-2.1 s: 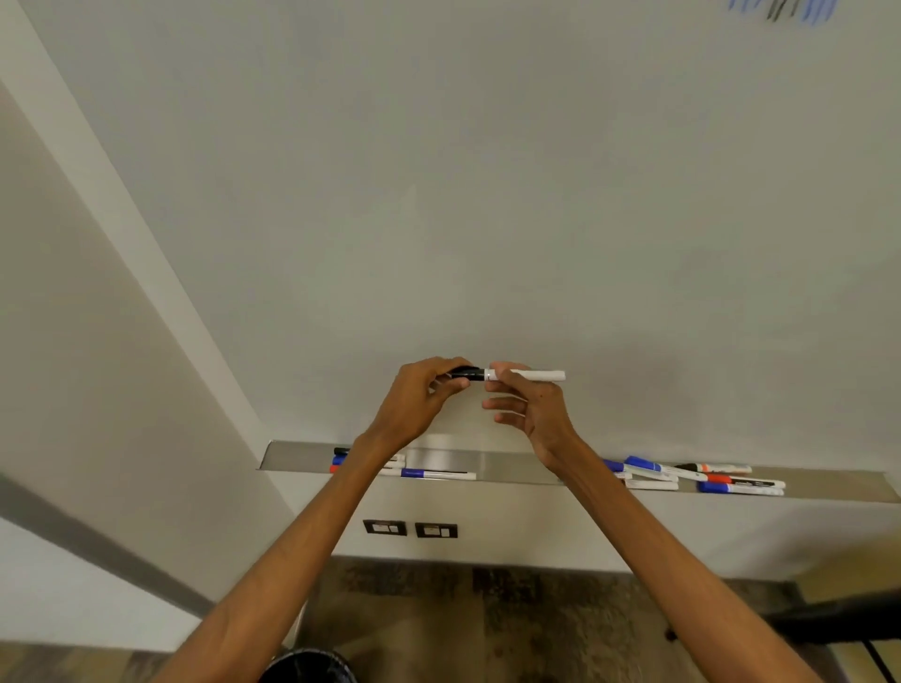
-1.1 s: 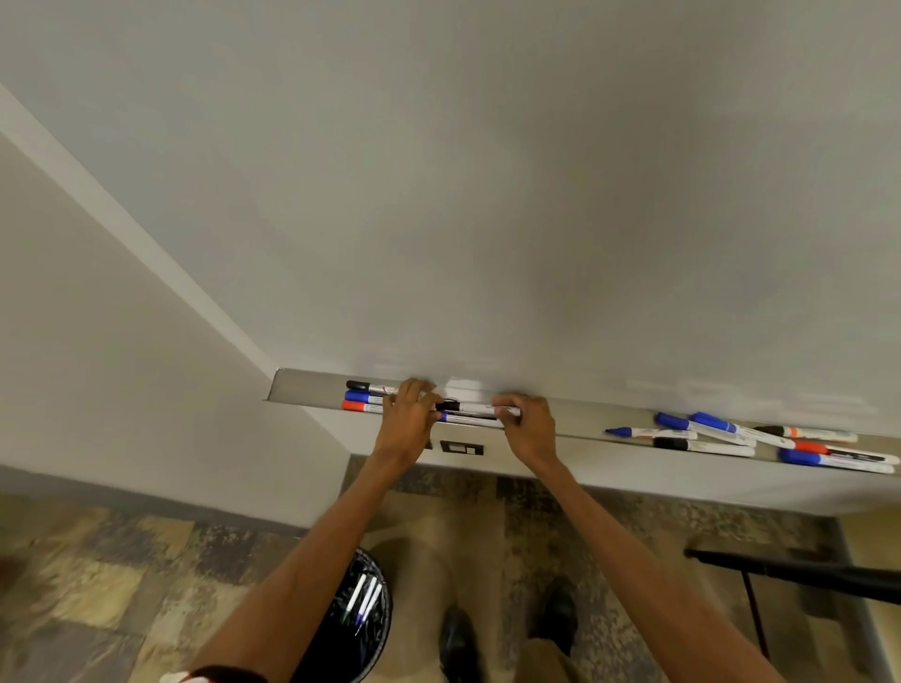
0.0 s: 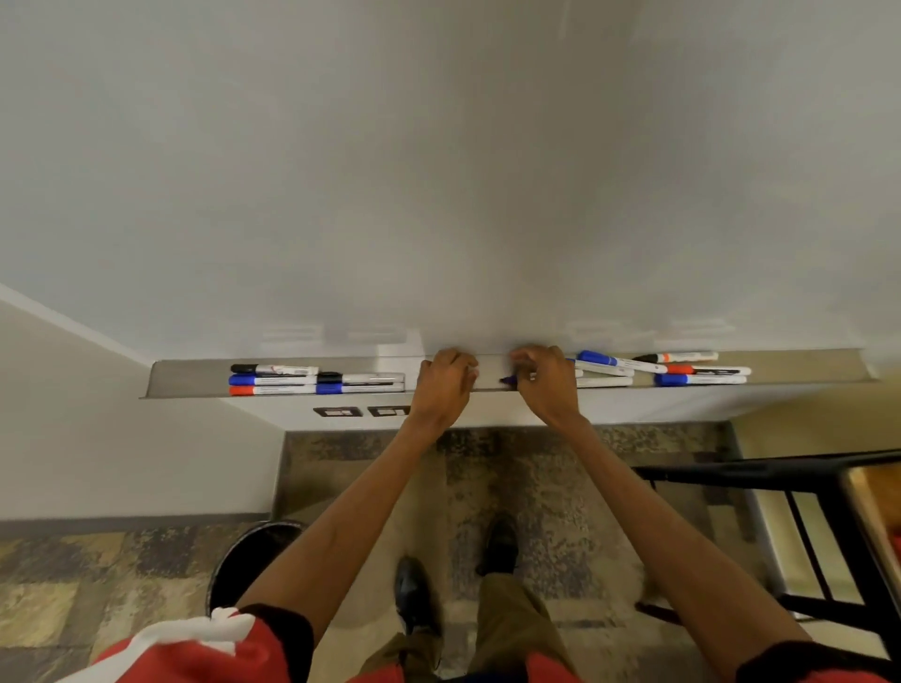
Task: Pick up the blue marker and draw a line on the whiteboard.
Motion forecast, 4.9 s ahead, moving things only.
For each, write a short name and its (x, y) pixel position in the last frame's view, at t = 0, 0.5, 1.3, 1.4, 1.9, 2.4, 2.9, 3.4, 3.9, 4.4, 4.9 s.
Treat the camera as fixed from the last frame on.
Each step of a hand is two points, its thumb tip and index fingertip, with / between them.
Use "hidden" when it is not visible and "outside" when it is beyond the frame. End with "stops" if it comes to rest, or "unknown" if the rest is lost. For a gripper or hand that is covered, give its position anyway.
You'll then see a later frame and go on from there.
uncapped blue marker: (532, 377) (545, 373) (545, 346) (537, 331) (487, 98) hidden hidden hidden hidden hidden hidden
left hand: (469, 368)/(471, 361) (511, 375)/(515, 369) (493, 341)/(503, 327) (475, 328)/(487, 306) (232, 62)/outside unknown
right hand: (523, 373)/(513, 361) (540, 385)/(537, 373) (521, 323)/(507, 334) (515, 305)/(494, 317) (443, 48)/(403, 64) unknown

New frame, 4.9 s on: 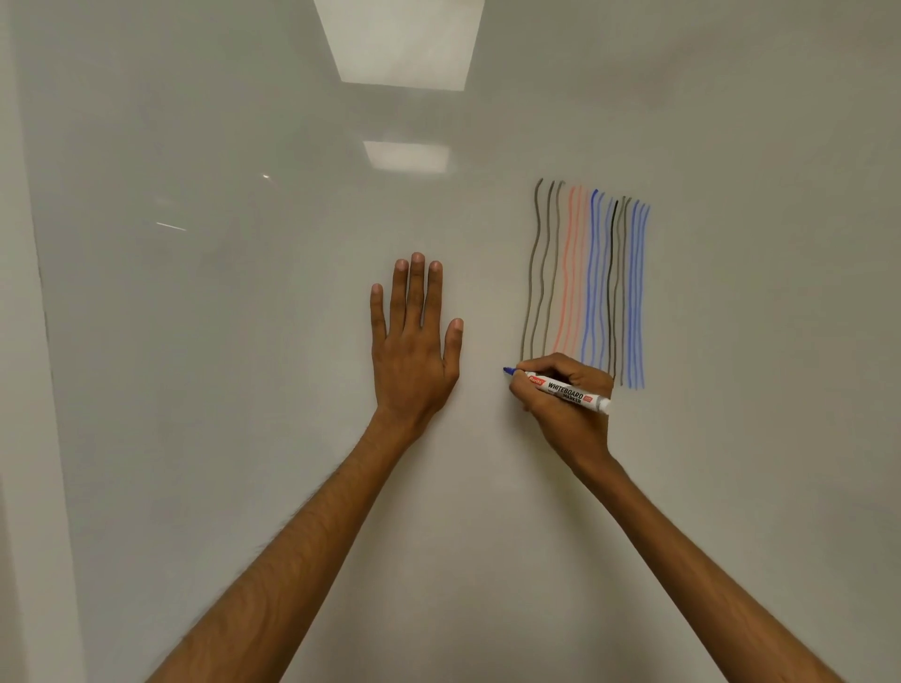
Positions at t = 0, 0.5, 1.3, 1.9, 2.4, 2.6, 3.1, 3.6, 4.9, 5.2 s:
uncapped blue marker: (559, 389) (588, 220) (556, 300) (553, 377) (565, 237) (558, 214) (547, 316) (542, 406) outside outside
left hand: (452, 317)/(425, 265) (451, 320)/(426, 267) (451, 319)/(424, 268) (451, 319)/(425, 268) (449, 321)/(424, 269) (449, 322)/(423, 270) (450, 322)/(424, 270) (448, 376)/(425, 327) outside outside
right hand: (513, 377)/(515, 370) (546, 196)/(562, 215) (523, 279)/(537, 295) (517, 360)/(532, 378) (550, 218)/(538, 222) (543, 198)/(535, 194) (532, 301)/(523, 294) (526, 390)/(515, 384) outside outside

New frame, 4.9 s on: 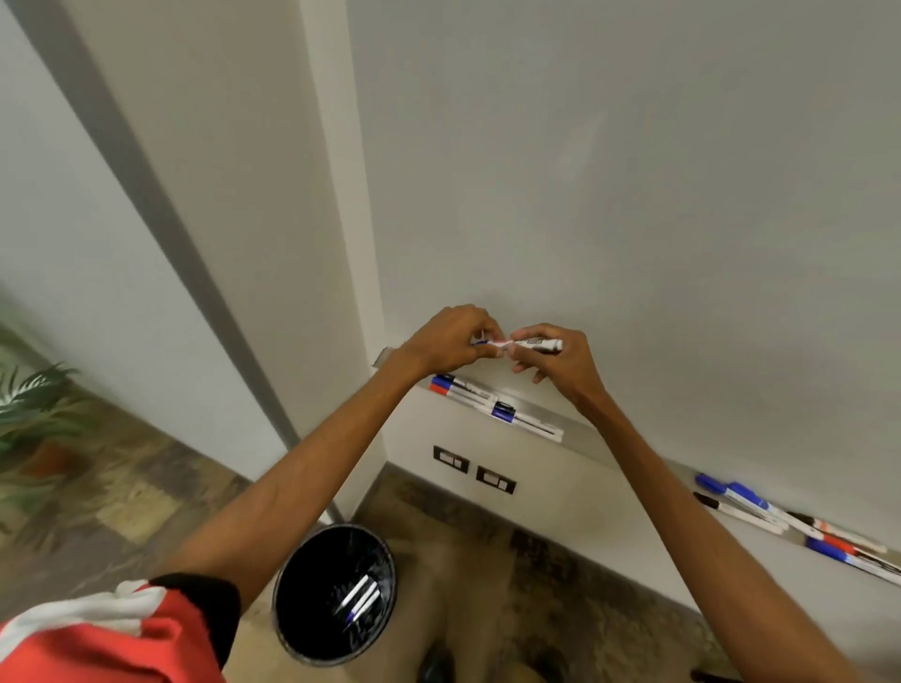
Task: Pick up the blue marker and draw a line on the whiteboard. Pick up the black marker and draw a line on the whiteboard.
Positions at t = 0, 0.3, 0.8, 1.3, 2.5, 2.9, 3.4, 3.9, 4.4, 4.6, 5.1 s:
uncapped blue marker: (518, 344) (437, 422) (341, 499) (337, 585) hidden hidden hidden hidden hidden hidden hidden
black marker with white barrel: (739, 513) (739, 513) (739, 513) (739, 513) (739, 513) (720, 519) (723, 508) (737, 494) (735, 487) (754, 478) outside
black marker cap: (707, 500) (707, 500) (707, 500) (707, 500) hidden (710, 503) (728, 492) (736, 474) (721, 460) (744, 418) (833, 254)
left hand: (501, 352)/(497, 344) (427, 431)/(419, 425) (337, 510)/(325, 505) (338, 520)/(329, 510) (659, 485)/(657, 474) (721, 507)/(717, 495) (745, 496)/(745, 501) (750, 474)/(736, 489) (737, 462)/(716, 475) (767, 446)/(745, 465) (857, 255)/(840, 273)
right hand: (512, 350)/(514, 343) (444, 431)/(436, 423) (357, 498)/(343, 497) (364, 502)/(349, 489) (701, 488)/(694, 481) (751, 522)/(748, 508) (745, 505)/(739, 494) (760, 482)/(767, 494) (743, 475)/(763, 506) (774, 465)/(772, 489) outside

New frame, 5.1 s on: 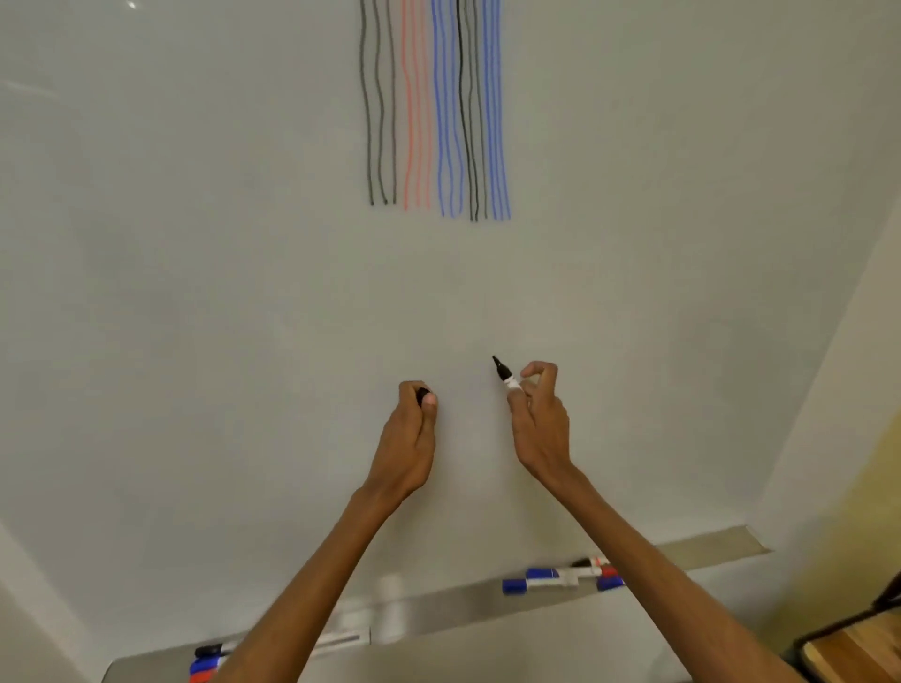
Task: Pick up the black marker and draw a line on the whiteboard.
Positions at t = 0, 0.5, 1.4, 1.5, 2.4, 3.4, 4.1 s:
black marker with white barrel: (515, 386) (533, 148) (567, 62) (564, 59) (571, 121) (584, 206) (597, 82)
black marker cap: (422, 396) (333, 109) (328, 13) (327, 12) (328, 16) stops
left hand: (428, 395)/(433, 407) (342, 119)/(321, 81) (327, 26)/outside (327, 26)/outside (326, 28)/outside stops
right hand: (518, 388)/(521, 381) (548, 147)/(523, 115) (526, 1)/(530, 4) outside/(530, 3) (527, 73)/(528, 84) (531, 182)/(545, 201) (548, 53)/(552, 53)

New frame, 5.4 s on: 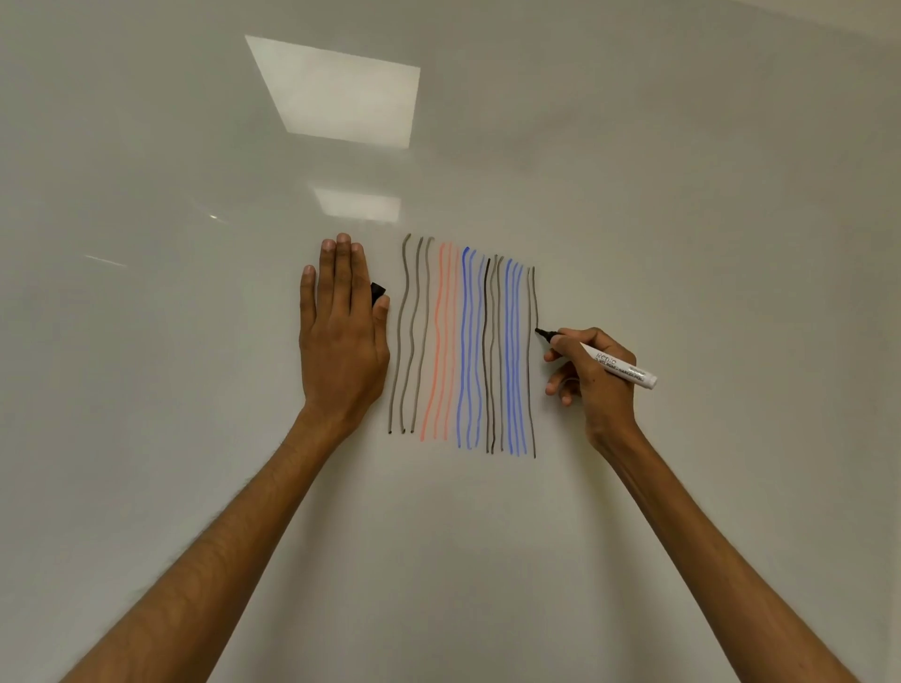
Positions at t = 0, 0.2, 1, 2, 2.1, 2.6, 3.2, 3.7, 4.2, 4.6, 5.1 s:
black marker with white barrel: (598, 359) (600, 376) (606, 445) (600, 293) (595, 295) (602, 320) (605, 369) (612, 414) (615, 459) (621, 482) outside
black marker cap: (377, 293) (377, 293) (375, 293) (374, 295) (375, 295) (375, 296) (374, 298) (372, 306) (372, 334) (363, 363) outside
left hand: (374, 294)/(346, 243) (375, 295)/(347, 244) (372, 294)/(346, 246) (371, 296)/(346, 248) (371, 298)/(346, 247) (375, 297)/(343, 249) (375, 301)/(346, 255) (373, 310)/(347, 262) (368, 338)/(350, 292) (356, 370)/(346, 327) outside
right hand: (560, 340)/(555, 344) (559, 360)/(557, 366) (561, 441)/(580, 453) (562, 275)/(560, 281) (558, 278)/(557, 284) (564, 301)/(561, 309) (562, 350)/(566, 362) (567, 398)/(575, 413) (569, 449)/(581, 462) (575, 468)/(581, 480) outside

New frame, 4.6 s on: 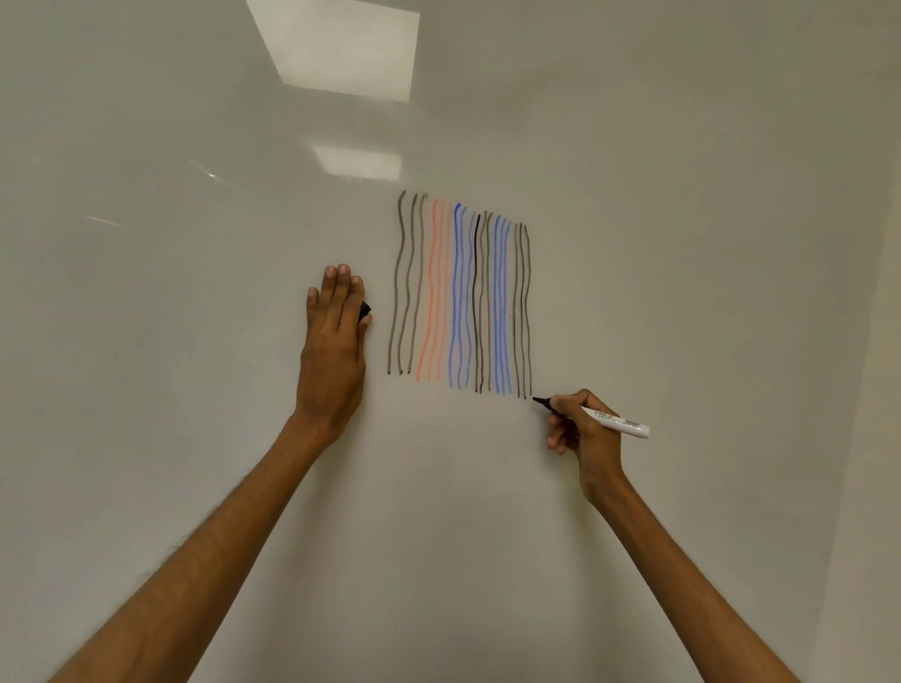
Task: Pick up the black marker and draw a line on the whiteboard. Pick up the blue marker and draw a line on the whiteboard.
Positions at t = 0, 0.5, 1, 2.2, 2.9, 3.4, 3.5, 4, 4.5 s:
black marker with white barrel: (593, 415) (527, 610) outside outside outside outside outside outside outside
black marker cap: (365, 310) (371, 595) outside outside outside outside outside outside outside
left hand: (359, 316)/(348, 277) (364, 608)/(382, 577) outside outside outside outside outside outside outside
right hand: (554, 404)/(558, 414) (491, 600)/(481, 591) outside outside outside outside outside outside outside

